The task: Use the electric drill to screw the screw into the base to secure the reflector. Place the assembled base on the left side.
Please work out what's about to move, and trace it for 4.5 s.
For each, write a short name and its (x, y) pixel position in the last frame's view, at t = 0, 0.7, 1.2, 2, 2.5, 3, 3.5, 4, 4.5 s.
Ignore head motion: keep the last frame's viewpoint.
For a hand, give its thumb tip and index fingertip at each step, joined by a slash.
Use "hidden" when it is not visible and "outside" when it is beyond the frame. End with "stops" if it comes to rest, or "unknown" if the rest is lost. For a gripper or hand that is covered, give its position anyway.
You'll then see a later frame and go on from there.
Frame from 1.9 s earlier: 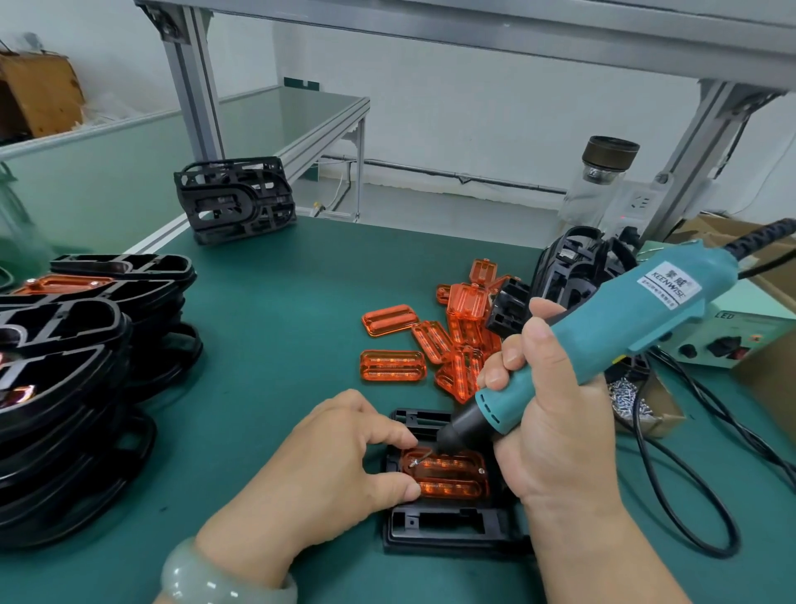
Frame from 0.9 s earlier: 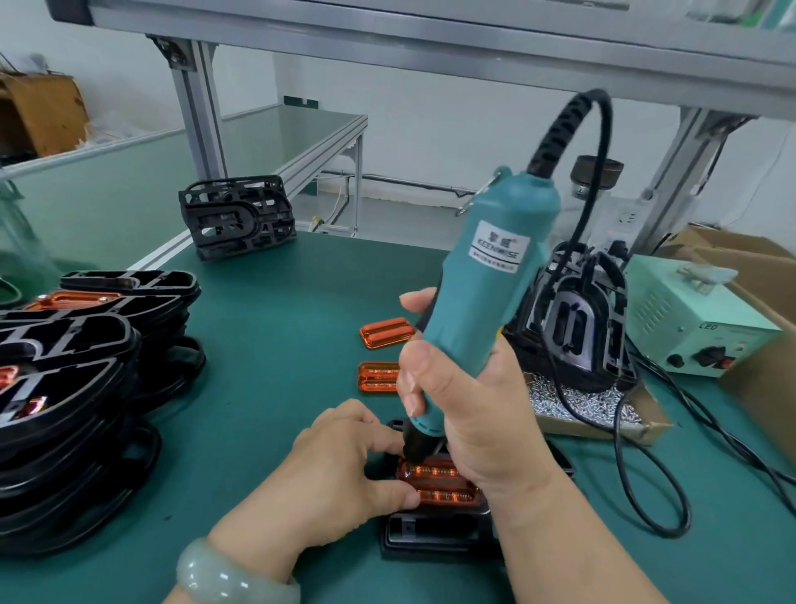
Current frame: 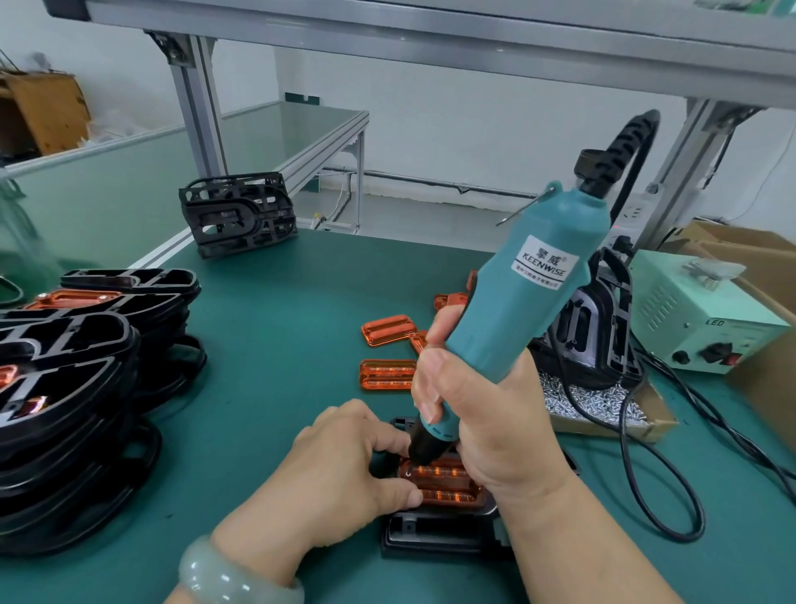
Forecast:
teal electric screwdriver: (515, 308) (555, 327) (559, 326) (593, 327) (663, 328) (673, 327) (673, 337) (640, 333) (622, 332)
black base with orange reflector: (454, 496) (456, 494) (456, 495) (457, 501) (476, 496) (473, 496) (363, 393) (296, 366) (290, 364)
left hand: (428, 489)/(422, 445) (428, 489)/(431, 442) (429, 487)/(434, 439) (431, 493)/(433, 442) (429, 432)/(437, 412) (463, 425)/(474, 395) (321, 355)/(320, 334) (249, 364)/(252, 338) (378, 353)/(341, 305)
right hand: (422, 357)/(428, 338) (449, 356)/(454, 327) (456, 357)/(459, 330) (482, 353)/(466, 322) (585, 316)/(587, 299) (613, 313)/(605, 295) (629, 315)/(615, 294) (584, 320)/(581, 302) (554, 319)/(554, 303)

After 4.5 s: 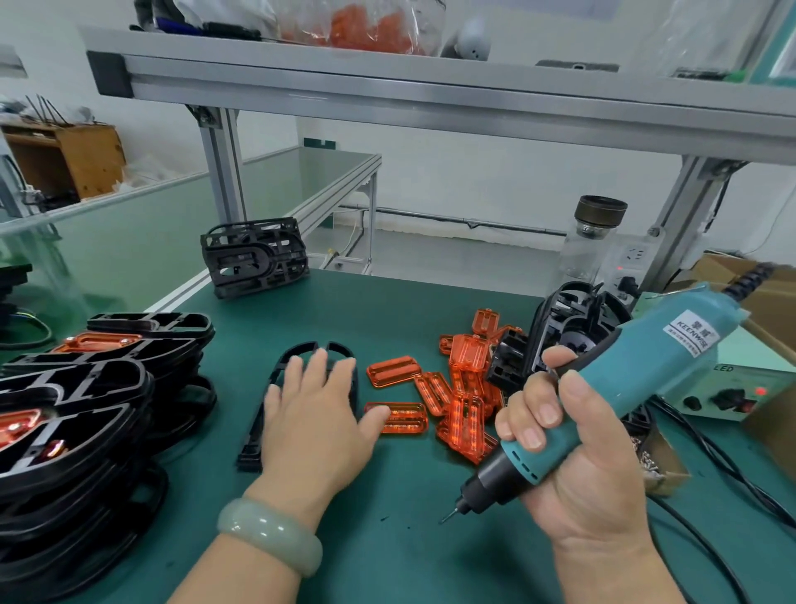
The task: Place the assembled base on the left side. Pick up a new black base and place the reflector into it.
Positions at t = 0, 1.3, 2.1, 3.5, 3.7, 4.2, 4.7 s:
teal electric screwdriver: (612, 389) hidden hidden hidden (578, 383) (608, 384) (652, 390)
black base with orange reflector: (296, 405) (257, 400) stops
black plastic base: (256, 258) (256, 258) hidden hidden (385, 317) (409, 375) (417, 431)

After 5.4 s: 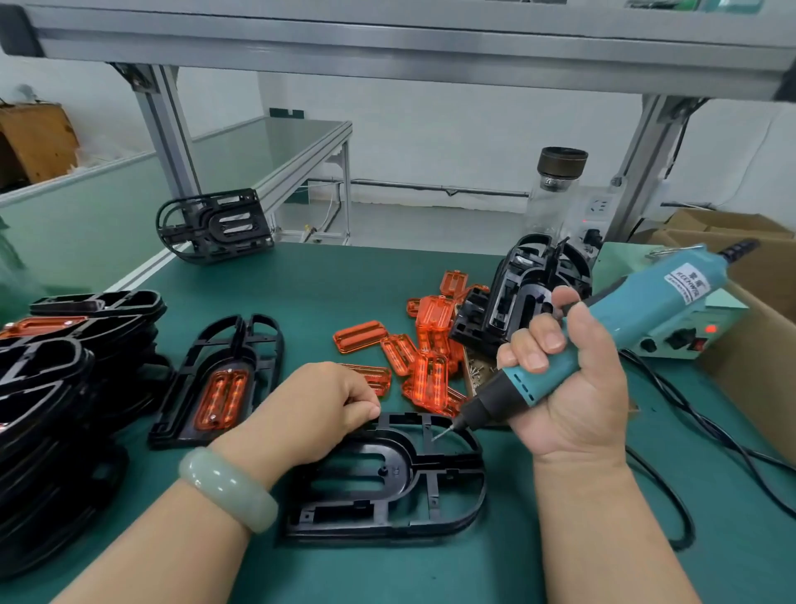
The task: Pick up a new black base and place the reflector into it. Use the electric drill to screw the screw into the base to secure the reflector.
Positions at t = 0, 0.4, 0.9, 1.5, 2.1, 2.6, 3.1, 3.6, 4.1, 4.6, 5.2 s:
teal electric screwdriver: (603, 331) (594, 329) (595, 330) (588, 330) (591, 331) (589, 331) (612, 332) (633, 334) (610, 335) (608, 332) (598, 335)
orange reflector: (369, 380) (364, 379) (375, 367) (379, 385) (354, 465) (353, 468) (365, 468) (353, 469) stops
left hand: (378, 401)/(376, 412) (359, 371)/(364, 335) (363, 363)/(384, 369) (368, 374)/(394, 398) (354, 427)/(354, 443) (355, 437)/(348, 437) (369, 433)/(371, 435) (489, 367)/(504, 372) (477, 366)/(483, 375) (492, 369)/(488, 381) (358, 337)/(364, 334)
right hand: (564, 300)/(556, 293) (554, 308)/(545, 295) (557, 309)/(546, 295) (555, 312)/(540, 296) (557, 311)/(545, 295) (554, 310)/(545, 297) (576, 308)/(569, 295) (596, 313)/(588, 297) (572, 315)/(558, 296) (572, 315)/(563, 299) (565, 307)/(559, 291)

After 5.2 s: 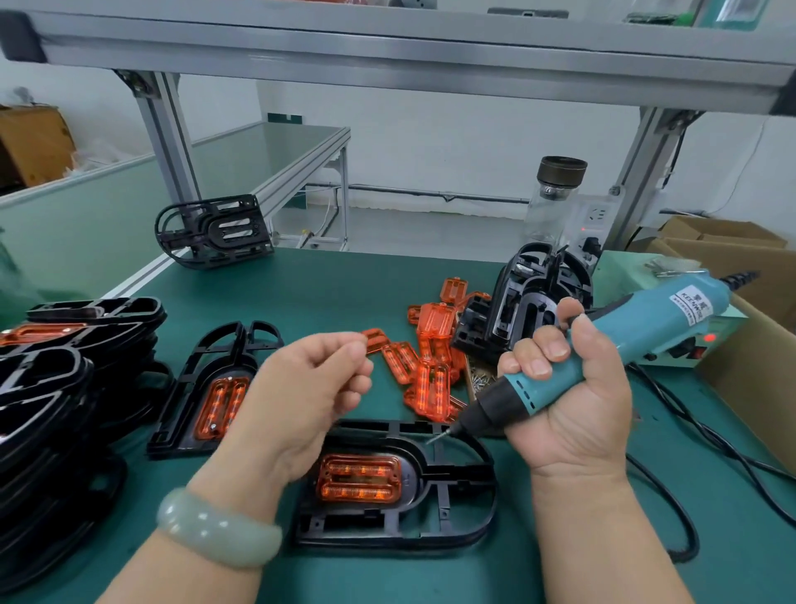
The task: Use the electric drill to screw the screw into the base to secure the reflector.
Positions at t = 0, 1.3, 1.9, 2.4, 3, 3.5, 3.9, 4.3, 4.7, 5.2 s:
teal electric screwdriver: (603, 346) (579, 367) (583, 363) (579, 360) (578, 362) (574, 357) (581, 339) (557, 329) (549, 326) (545, 324)
orange reflector: (359, 478) (359, 478) (359, 478) (359, 478) (359, 478) (370, 479) (390, 485) stops
small silver screw: hidden (414, 413) (415, 415) (412, 420) (398, 422) (397, 437) (427, 464) (432, 473) (426, 478) (426, 480)
left hand: (361, 346)/(368, 343) (389, 420)/(404, 420) (393, 416)/(403, 428) (392, 416)/(403, 430) (371, 417)/(382, 387) (373, 477)/(386, 462) (390, 471)/(402, 461) (389, 476)/(398, 467) stops
right hand: (570, 318)/(564, 302) (564, 319)/(561, 318) (556, 317)/(555, 323) (551, 324)/(550, 317) (549, 323)/(550, 320) (534, 322)/(538, 316) (516, 318)/(526, 312) (487, 327)/(494, 321) (471, 332)/(478, 325) (463, 333)/(471, 324)

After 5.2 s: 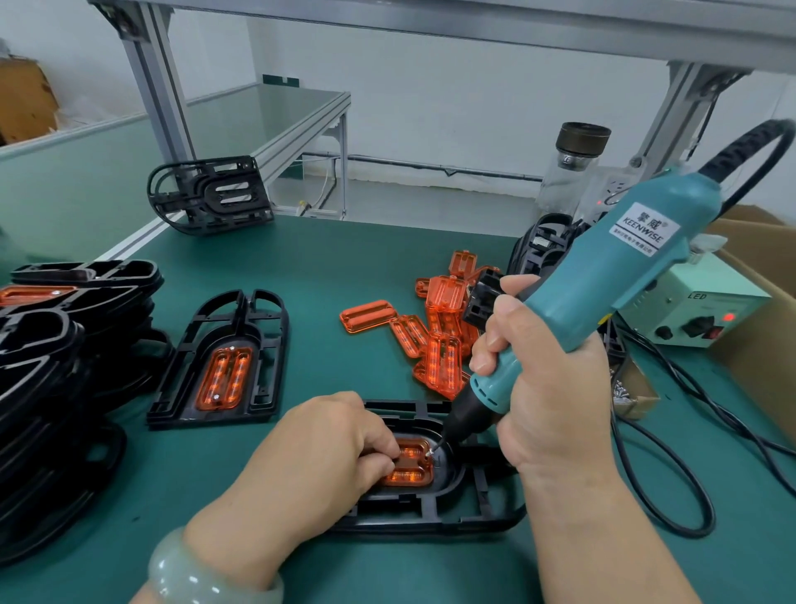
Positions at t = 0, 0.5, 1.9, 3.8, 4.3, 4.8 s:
teal electric screwdriver: (585, 294) (575, 290) (540, 286) hidden hidden (620, 352)
right hand: (490, 304)/(502, 293) (479, 306)/(487, 295) (441, 331)/(459, 314) unknown

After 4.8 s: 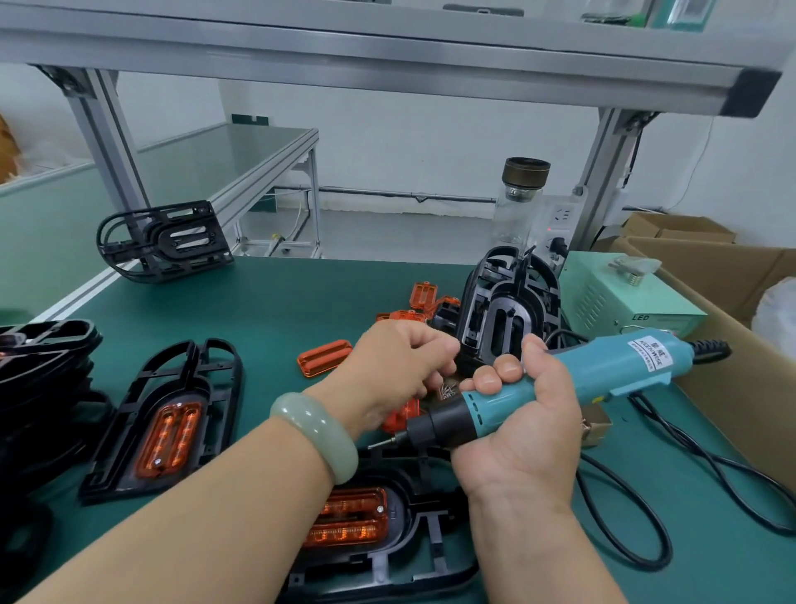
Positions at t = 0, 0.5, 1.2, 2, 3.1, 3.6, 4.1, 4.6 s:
teal electric screwdriver: (560, 386) (547, 386) (539, 392) (544, 395) (547, 389) (545, 391) (550, 389) (542, 387)
left hand: (455, 341)/(455, 358) (356, 340)/(359, 346) (312, 420)/(322, 393) (347, 436)/(365, 438) (356, 438)/(370, 453) (352, 430)/(356, 469) (352, 431)/(359, 461) (349, 439)/(354, 419)
right hand: (522, 343)/(528, 348) (505, 340)/(516, 345) (502, 340)/(514, 349) (520, 340)/(525, 353) (513, 335)/(521, 350) (509, 337)/(519, 349) (515, 337)/(523, 349) (505, 338)/(516, 350)

